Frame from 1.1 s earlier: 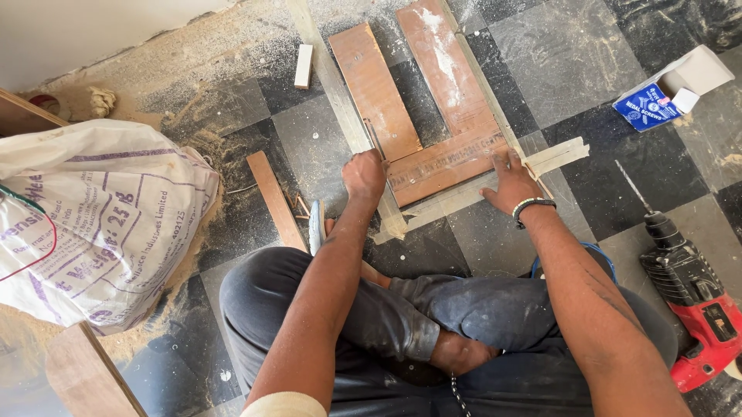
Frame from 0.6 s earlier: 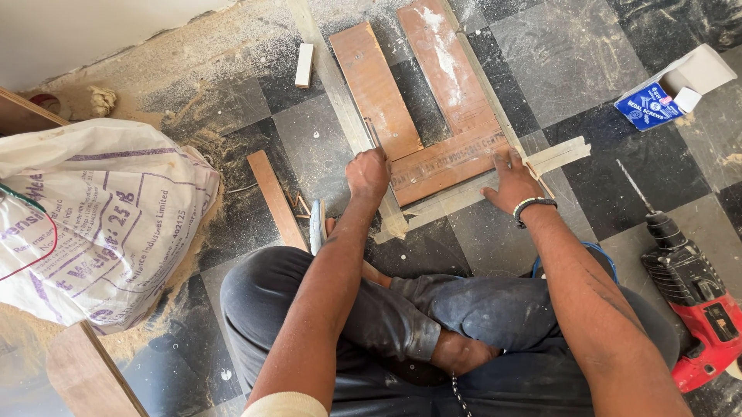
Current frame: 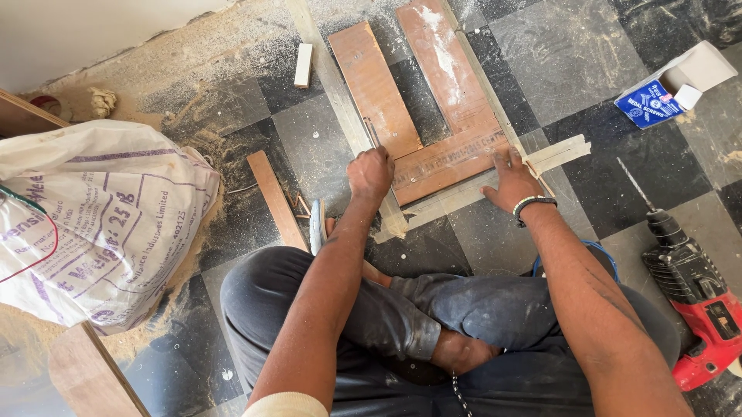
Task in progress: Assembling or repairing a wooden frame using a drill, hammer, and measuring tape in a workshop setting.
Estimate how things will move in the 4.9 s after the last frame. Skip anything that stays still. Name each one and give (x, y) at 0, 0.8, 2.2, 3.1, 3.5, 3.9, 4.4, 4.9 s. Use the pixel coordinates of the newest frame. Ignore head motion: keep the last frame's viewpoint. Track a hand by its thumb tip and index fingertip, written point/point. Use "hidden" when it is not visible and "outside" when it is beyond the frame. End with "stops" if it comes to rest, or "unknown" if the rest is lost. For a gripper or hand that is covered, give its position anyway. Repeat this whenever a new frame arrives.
left hand: (390, 156)/(384, 162) (392, 161)/(372, 165) (391, 159)/(376, 161) (389, 160)/(376, 158) (390, 160)/(378, 158) (393, 160)/(379, 160) (393, 161)/(378, 159) (397, 166)/(366, 141)
right hand: (485, 192)/(498, 152) (486, 191)/(500, 151) (484, 191)/(498, 150) (484, 191)/(497, 152) (484, 192)/(499, 153) (486, 193)/(501, 152) (497, 183)/(514, 152) (510, 99)/(558, 78)

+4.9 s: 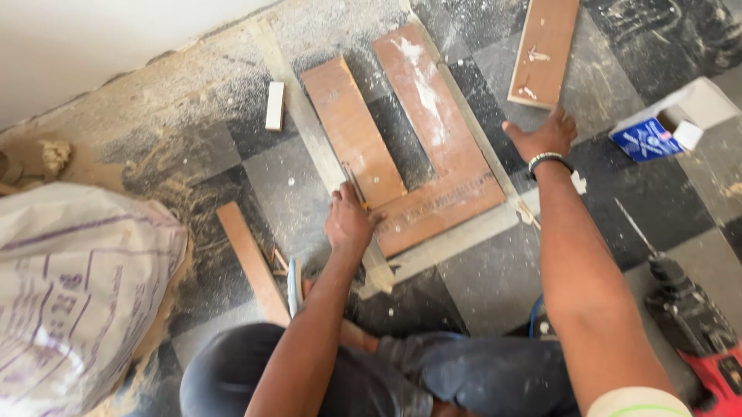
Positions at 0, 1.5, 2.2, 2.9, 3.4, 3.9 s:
brown wooden plank with white splintered marks: (545, 44) (367, 142) (373, 143) (372, 143) (361, 177) (372, 189)
left hand: (384, 215)/(349, 189) (383, 200)/(351, 180) (384, 214)/(353, 187) (385, 215)/(357, 189) (339, 125)/(323, 126) (336, 134)/(315, 117)
right hand: (504, 130)/(555, 106) (374, 225)/(390, 198) (378, 223)/(404, 187) (384, 216)/(417, 180) (399, 241)/(403, 219) (414, 241)/(420, 234)

